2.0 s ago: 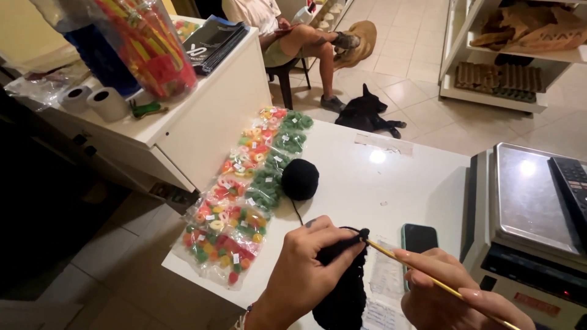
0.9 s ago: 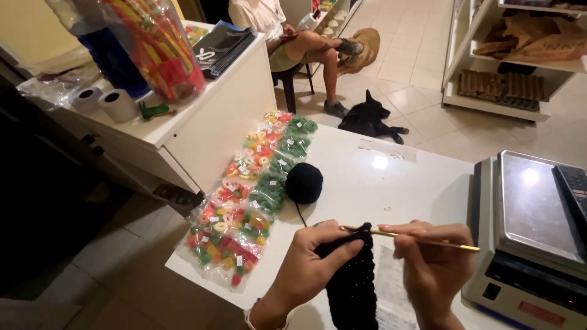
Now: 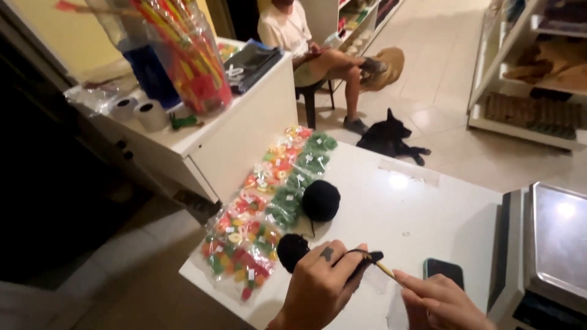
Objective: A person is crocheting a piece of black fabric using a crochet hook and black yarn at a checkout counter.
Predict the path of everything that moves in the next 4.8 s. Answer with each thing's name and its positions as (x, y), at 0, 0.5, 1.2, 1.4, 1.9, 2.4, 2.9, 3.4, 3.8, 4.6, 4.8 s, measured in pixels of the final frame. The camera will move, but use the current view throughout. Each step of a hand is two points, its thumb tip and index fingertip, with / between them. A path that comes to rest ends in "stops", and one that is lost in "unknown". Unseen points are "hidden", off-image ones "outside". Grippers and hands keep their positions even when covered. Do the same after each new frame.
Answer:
gold crochet hook: (404, 282) (430, 281) (427, 278) (427, 282) (422, 281) (420, 282) (422, 270) (412, 267) (440, 278) (405, 320) (401, 319)
black crocheted fabric: (307, 254) (366, 313) (364, 315) (363, 320) (361, 314) (360, 314) outside outside outside (348, 313) (352, 306)
left hand: (368, 257)/(362, 254) (380, 285)/(388, 261) (378, 283)/(384, 267) (377, 285)/(384, 267) (375, 289)/(381, 274) (370, 294)/(377, 279) outside (370, 325)/(375, 316) (376, 307)/(377, 299) (358, 271)/(350, 260) (357, 268)/(351, 256)
right hand: (404, 325)/(411, 284) (422, 283)/(438, 287) (422, 279)/(442, 281) (420, 281)/(438, 283) (416, 279)/(432, 284) (414, 279)/(428, 281) (421, 265)/(432, 243) (415, 259)/(421, 246) (434, 268)/(459, 267) (384, 317)/(403, 309) (381, 312)/(399, 310)

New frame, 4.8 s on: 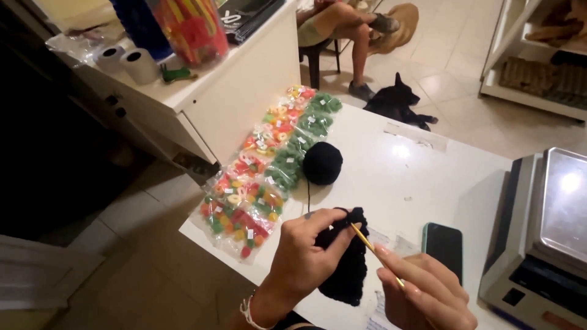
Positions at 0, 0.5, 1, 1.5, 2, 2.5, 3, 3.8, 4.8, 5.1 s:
gold crochet hook: (397, 278) (385, 258) (416, 232) (442, 231) (433, 235) (425, 249) (409, 229) (446, 258) (453, 243) (421, 236)
black crocheted fabric: (347, 264) (344, 255) (358, 258) (358, 267) (350, 258) (365, 272) (339, 303) (357, 271) (362, 270) (356, 258)
left hand: (354, 228)/(349, 216) (358, 222)/(351, 223) (362, 226)/(366, 215) (365, 229)/(369, 221) (368, 230)/(361, 220) (374, 249)/(378, 223) (349, 300)/(350, 286) (374, 242)/(367, 232) (368, 234)/(370, 233) (368, 234)/(370, 218)
right hand: (376, 270)/(395, 269) (366, 245)/(382, 253) (404, 229)/(422, 233) (420, 226)/(441, 226) (418, 229)/(439, 230) (416, 252)/(433, 248) (414, 220)/(417, 209) (427, 257)/(458, 257) (439, 228)/(467, 238) (416, 228)/(432, 230)

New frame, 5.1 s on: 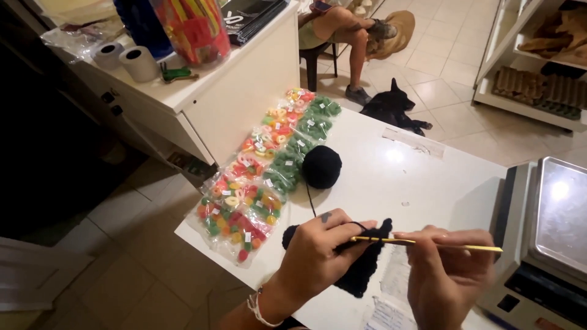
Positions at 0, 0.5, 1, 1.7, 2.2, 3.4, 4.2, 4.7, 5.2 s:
gold crochet hook: (426, 244) (413, 258) (416, 237) (419, 236) (424, 229) (407, 202) (437, 229) (423, 236) (442, 214)
black crocheted fabric: (360, 264) (367, 263) (347, 311) (352, 305) (362, 276) (371, 258) (374, 244) (379, 258) (392, 268)
left hand: (372, 241)/(374, 224) (378, 246)/(384, 220) (360, 311)/(348, 302) (369, 299)/(356, 295) (376, 239)/(368, 255) (375, 218)/(366, 228) (368, 219)/(370, 218) (385, 231)/(382, 236) (380, 230)/(387, 235)
right hand: (421, 235)/(436, 238) (396, 254)/(414, 252) (422, 228)/(425, 211) (423, 227)/(430, 224) (410, 224)/(416, 223) (385, 202)/(368, 205) (397, 221)/(416, 223) (390, 225)/(405, 220) (436, 205)/(439, 214)

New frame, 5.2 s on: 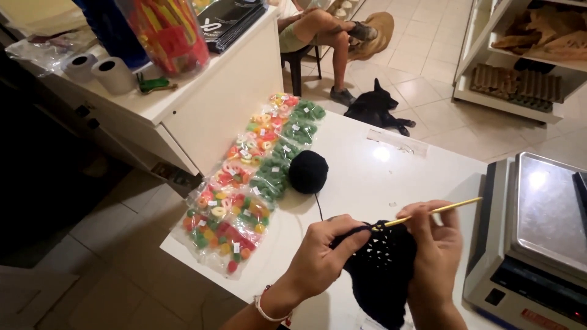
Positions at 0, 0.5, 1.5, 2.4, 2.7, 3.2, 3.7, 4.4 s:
gold crochet hook: (427, 213) (417, 268) (441, 223) (459, 253) (408, 283) (456, 231) (431, 292) (439, 249)
black crocheted fabric: (381, 270) (361, 253) (365, 293) (374, 278) (362, 260) (367, 274) (321, 234) (370, 313)
left hand: (367, 233)/(374, 237) (365, 227)/(359, 221) (363, 265)/(371, 267) (367, 248)/(368, 245) (366, 245)/(363, 237) (368, 244)/(370, 247) (378, 239)/(371, 240) (370, 305)/(378, 294)
right hand: (420, 205)/(423, 213) (380, 251)/(395, 240) (441, 226)/(428, 225) (429, 248)/(459, 242) (379, 256)/(396, 261) (448, 227)/(461, 222) (417, 300)/(423, 299) (433, 249)/(446, 226)

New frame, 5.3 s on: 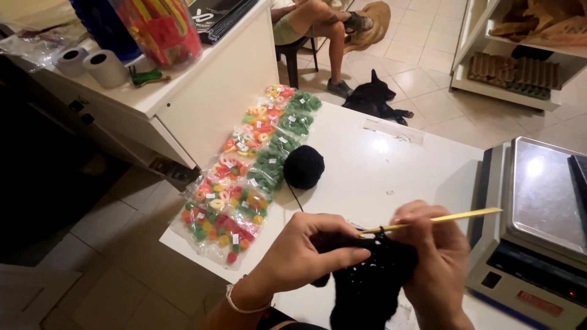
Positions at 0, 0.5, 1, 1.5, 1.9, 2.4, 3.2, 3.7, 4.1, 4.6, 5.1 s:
gold crochet hook: (429, 221) (421, 284) (454, 247) (440, 231) (411, 260) (439, 220) (453, 267) (400, 235) (444, 215) (441, 215) (438, 219)
black crocheted fabric: (369, 280) (360, 263) (373, 278) (377, 265) (363, 262) (375, 291) (363, 277) (362, 242) (375, 237) (381, 227) (377, 256)
left hand: (365, 256)/(365, 246) (359, 244)/(360, 234) (366, 246)/(374, 247) (371, 242)/(368, 233) (372, 242)/(376, 229) (373, 265)/(377, 262) (368, 242)/(361, 232) (373, 227)/(372, 218) (374, 214)/(369, 222) (375, 209)/(370, 205) (381, 232)/(385, 216)
right hand: (420, 218)/(403, 225) (381, 275)/(408, 260) (426, 249)/(452, 238) (416, 225)/(439, 228) (389, 269)/(406, 255) (439, 222)/(437, 208) (416, 252)/(444, 250) (403, 265)/(395, 231) (422, 208)/(449, 202) (413, 206)/(440, 208) (417, 216)/(444, 216)

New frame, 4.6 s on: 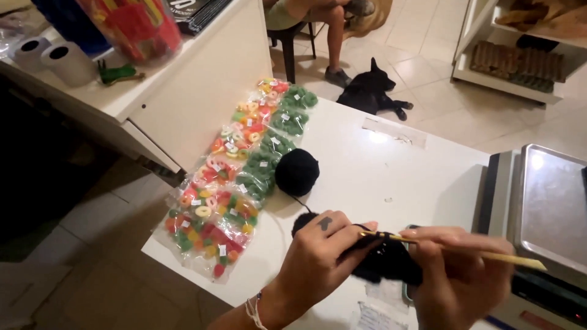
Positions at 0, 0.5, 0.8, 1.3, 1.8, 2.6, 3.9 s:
gold crochet hook: (449, 248) (448, 258) (435, 231) (425, 234) (463, 303) (440, 247) (412, 260)
black crocheted fabric: (381, 259) (377, 298) (381, 304) (380, 300) (369, 296) (383, 292) outside
left hand: (375, 239)/(369, 234) (382, 270)/(386, 250) (382, 281)/(378, 274) (382, 272)/(372, 268) (376, 263)/(365, 258) (373, 263)/(373, 255) outside
right hand: (418, 234)/(449, 240) (424, 252)/(455, 254) (440, 227)/(437, 219) (432, 227)/(431, 235) (421, 282)/(447, 282) (437, 244)/(446, 250) (423, 248)/(416, 255)

